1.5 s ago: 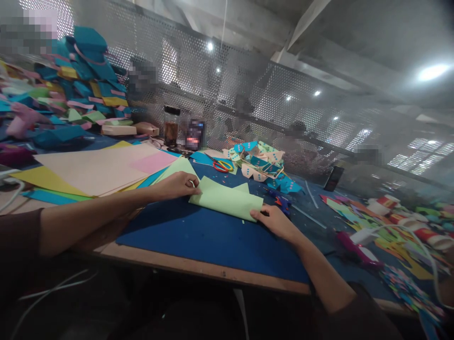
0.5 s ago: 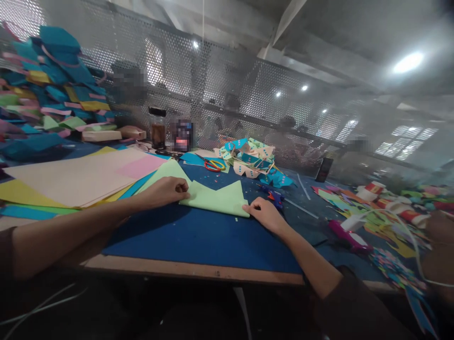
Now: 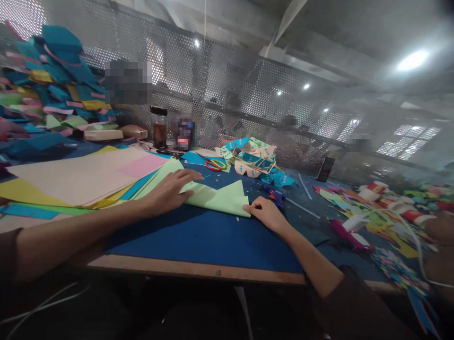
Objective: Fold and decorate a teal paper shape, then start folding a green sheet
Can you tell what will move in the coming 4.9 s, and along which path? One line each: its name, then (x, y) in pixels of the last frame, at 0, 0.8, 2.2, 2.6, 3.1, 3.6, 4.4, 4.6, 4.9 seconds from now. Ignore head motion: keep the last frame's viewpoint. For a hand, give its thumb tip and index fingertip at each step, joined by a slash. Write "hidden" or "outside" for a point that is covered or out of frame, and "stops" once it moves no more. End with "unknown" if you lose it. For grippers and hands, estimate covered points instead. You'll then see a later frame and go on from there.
left hand: (195, 191)/(203, 181) (202, 211)/(216, 208) stops
right hand: (244, 206)/(252, 216) (244, 203)/(250, 212) (247, 205)/(247, 206) stops

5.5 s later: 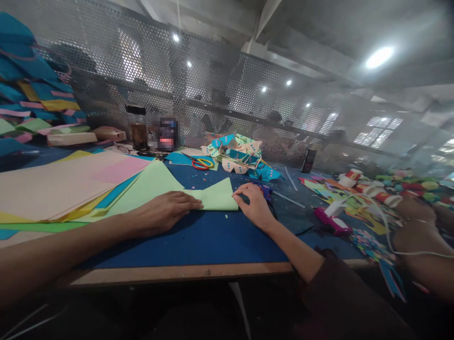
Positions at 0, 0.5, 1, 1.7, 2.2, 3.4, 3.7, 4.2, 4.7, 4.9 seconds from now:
left hand: (190, 211)/(204, 208) (191, 211)/(205, 209) (190, 211)/(204, 209) (192, 211)/(206, 209) (192, 212)/(207, 209) (193, 215)/(207, 211) (192, 205)/(202, 208) (187, 193)/(196, 204) (188, 208)/(200, 208) (188, 213)/(200, 212)

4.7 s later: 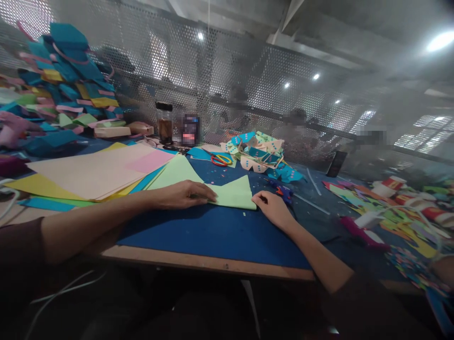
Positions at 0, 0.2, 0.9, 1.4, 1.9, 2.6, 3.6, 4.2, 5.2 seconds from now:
left hand: (208, 201)/(219, 202) (208, 206)/(218, 206) (210, 213)/(219, 208) (210, 214)/(218, 209) (210, 213)/(219, 209) (209, 211)/(221, 208) (214, 206)/(212, 202) (201, 204)/(203, 199) (186, 194)/(195, 193)
right hand: (255, 198)/(253, 202) (255, 198)/(253, 202) (259, 193)/(255, 194) (222, 213)/(218, 206) (234, 215)/(232, 212) (256, 200)/(255, 205) (233, 201)/(229, 201) stops

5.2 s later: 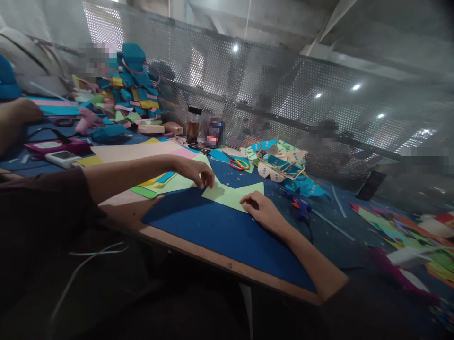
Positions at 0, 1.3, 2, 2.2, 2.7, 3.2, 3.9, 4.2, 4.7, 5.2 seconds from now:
folded light green paper sheet: (231, 196) (230, 197) (237, 184) (239, 181) (234, 184) (232, 187) (237, 185) (240, 175) (253, 181) (240, 207)
left hand: (202, 189)/(210, 189) (218, 185)/(224, 179) (224, 167)/(225, 173) (226, 165)/(225, 174) (227, 174)/(223, 179) (228, 176)/(224, 181) (233, 175)/(231, 178) (226, 158)/(224, 161) (226, 158)/(222, 163) (217, 186)/(219, 189)
right hand: (245, 203)/(241, 204) (239, 210)/(242, 197) (252, 191)/(251, 196) (257, 188)/(257, 194) (254, 190)/(254, 196) (251, 193)/(250, 196) (251, 191)/(250, 193) (268, 178)/(265, 182) (283, 165)/(279, 171) (250, 193)/(248, 195)

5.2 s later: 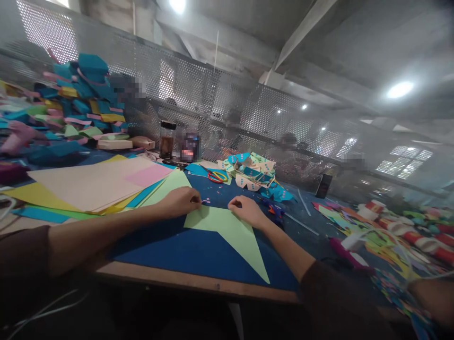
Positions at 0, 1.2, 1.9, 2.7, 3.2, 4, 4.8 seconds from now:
left hand: (198, 204)/(199, 206) (219, 206)/(218, 193) (217, 205)/(217, 193) (219, 205)/(217, 195) (217, 205)/(217, 194) (208, 205)/(217, 195) (200, 205)/(215, 194)
right hand: (231, 207)/(229, 209) (225, 207)/(225, 207) (233, 208)/(227, 207) (228, 208)/(229, 206) (230, 209)/(230, 206) (240, 212)/(234, 208) (246, 213)/(237, 209)

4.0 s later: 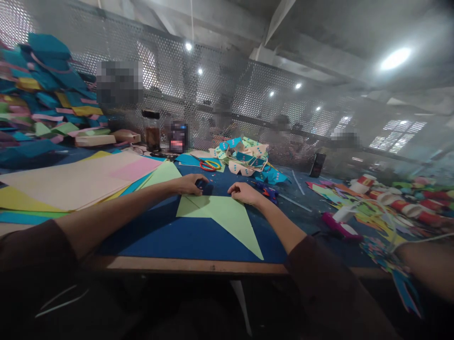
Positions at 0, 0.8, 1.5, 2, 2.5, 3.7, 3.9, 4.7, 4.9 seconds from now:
left hand: (201, 194)/(209, 184) (192, 195)/(208, 183) (182, 194)/(203, 183) (181, 193)/(202, 183) (199, 194)/(204, 182) (216, 194)/(212, 182) (216, 194)/(212, 182) (205, 193)/(208, 179) (200, 194)/(206, 179)
right hand: (234, 198)/(228, 195) (240, 199)/(231, 196) (242, 199)/(233, 195) (244, 198)/(234, 195) (224, 195)/(226, 194) (222, 195)/(221, 192) (220, 195)/(220, 192) (233, 196)/(228, 193) (235, 197)/(229, 193)

